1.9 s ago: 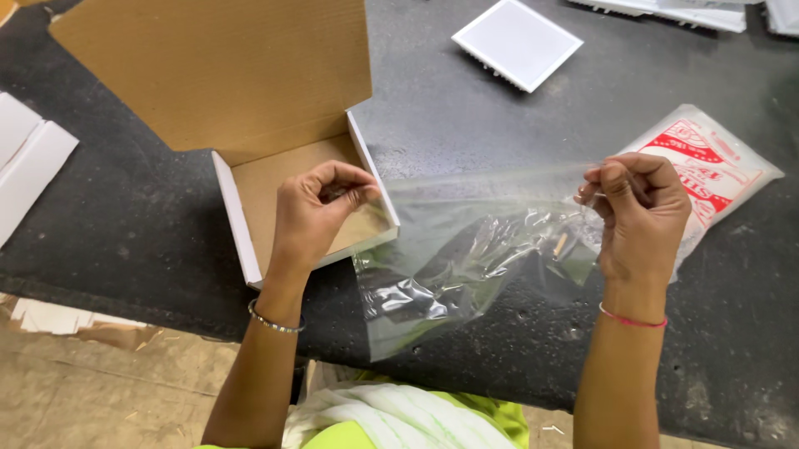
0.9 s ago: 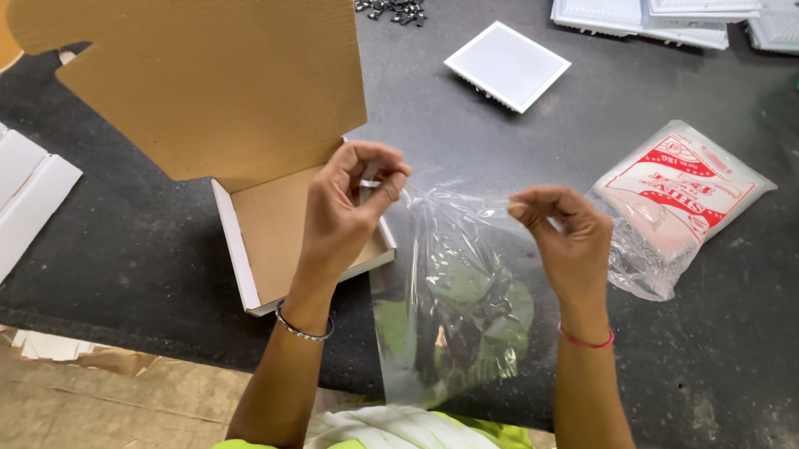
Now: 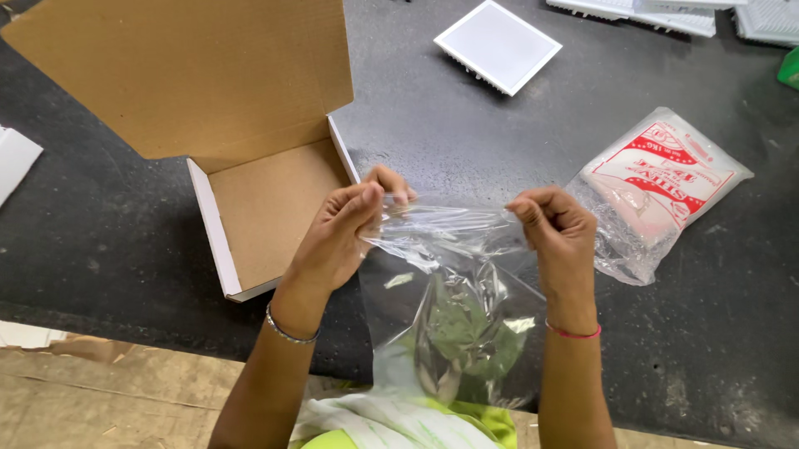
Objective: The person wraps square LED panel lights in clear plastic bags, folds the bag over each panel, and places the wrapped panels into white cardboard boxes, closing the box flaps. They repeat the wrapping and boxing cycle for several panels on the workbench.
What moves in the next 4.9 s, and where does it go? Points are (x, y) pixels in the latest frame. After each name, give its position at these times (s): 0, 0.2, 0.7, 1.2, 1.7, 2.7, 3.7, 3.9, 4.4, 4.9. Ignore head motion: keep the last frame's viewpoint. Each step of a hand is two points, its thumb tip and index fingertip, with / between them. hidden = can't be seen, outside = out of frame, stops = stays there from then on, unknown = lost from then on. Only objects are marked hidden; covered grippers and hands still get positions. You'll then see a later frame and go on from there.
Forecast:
clear plastic bag: (452, 299) (469, 308) (431, 315) (448, 301) (418, 302) (410, 190) (381, 137) (376, 138) (379, 151) (382, 149)
red-printed pack of plastic bags: (655, 190) (655, 190) (655, 190) (655, 190) (655, 190) (655, 190) (655, 190) (655, 190) (660, 184) (685, 196)
left hand: (367, 193)/(385, 214) (427, 235)/(437, 243) (398, 230)/(416, 223) (419, 197)/(422, 207) (357, 147)/(356, 195) (377, 263)/(404, 226) (405, 220)/(424, 174) (402, 211)/(414, 173) (395, 233)/(421, 187) (401, 226)/(418, 186)
right hand: (514, 202)/(511, 207) (491, 237)/(501, 206) (544, 294)/(541, 286) (568, 213)/(544, 222) (503, 203)/(485, 224) (448, 263)/(469, 215) (380, 171)/(389, 132) (411, 214)/(405, 184) (575, 200)/(610, 184) (583, 141)/(595, 133)

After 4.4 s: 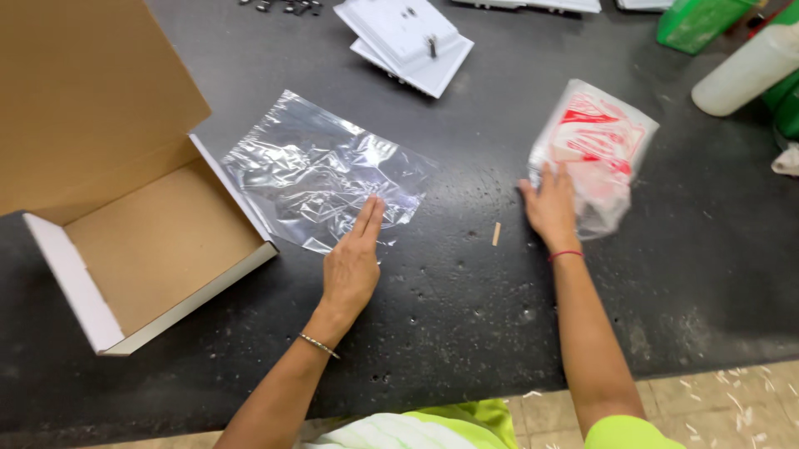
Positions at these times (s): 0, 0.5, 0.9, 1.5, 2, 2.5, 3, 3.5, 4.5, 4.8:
clear plastic bag: (327, 172) (330, 170) (331, 170) (331, 168) (326, 173) (331, 180) (333, 184) (332, 199) (379, 219) (383, 222)
red-printed pack of plastic bags: (592, 152) (617, 160) stops
square white LED panel: (424, 70) (424, 70) (424, 70) (408, 60) (441, 90) (493, 131) (521, 149) stops
square white LED panel with ribbed back: (399, 25) (399, 25) (410, 36) (414, 34) (450, 69) (535, 155) (501, 254) (447, 241) (435, 254) (401, 234)
left hand: (362, 250)/(377, 200) (366, 242)/(374, 199) (371, 233)/(375, 198) (378, 227)/(373, 193) (371, 225)/(369, 193) (370, 240)/(387, 198) (375, 251)/(391, 205) (385, 278)/(401, 221) (450, 288)/(475, 245) (434, 293)/(459, 249)
right hand: (522, 180)/(548, 159) (518, 126)/(526, 115) (423, 70)/(453, 48) (425, 49)/(438, 66) (472, 83)/(473, 94) (568, 181)/(565, 177) (575, 245)/(568, 244) (489, 265)/(483, 247) (476, 290)/(469, 276) (452, 263)/(435, 257)

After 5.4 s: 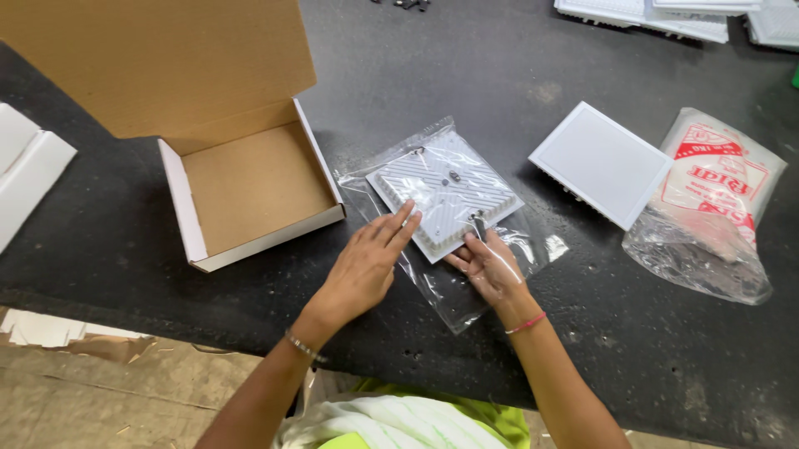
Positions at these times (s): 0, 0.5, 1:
clear plastic bag: (449, 218) (449, 201) (460, 186)
square white LED panel with ribbed back: (444, 193) (444, 177) (450, 242)
left hand: (397, 265)/(428, 216) (449, 249)/(466, 239) (376, 151)/(389, 163)
right hand: (471, 235)/(464, 222) (476, 221)/(471, 216) (641, 218)/(625, 210)

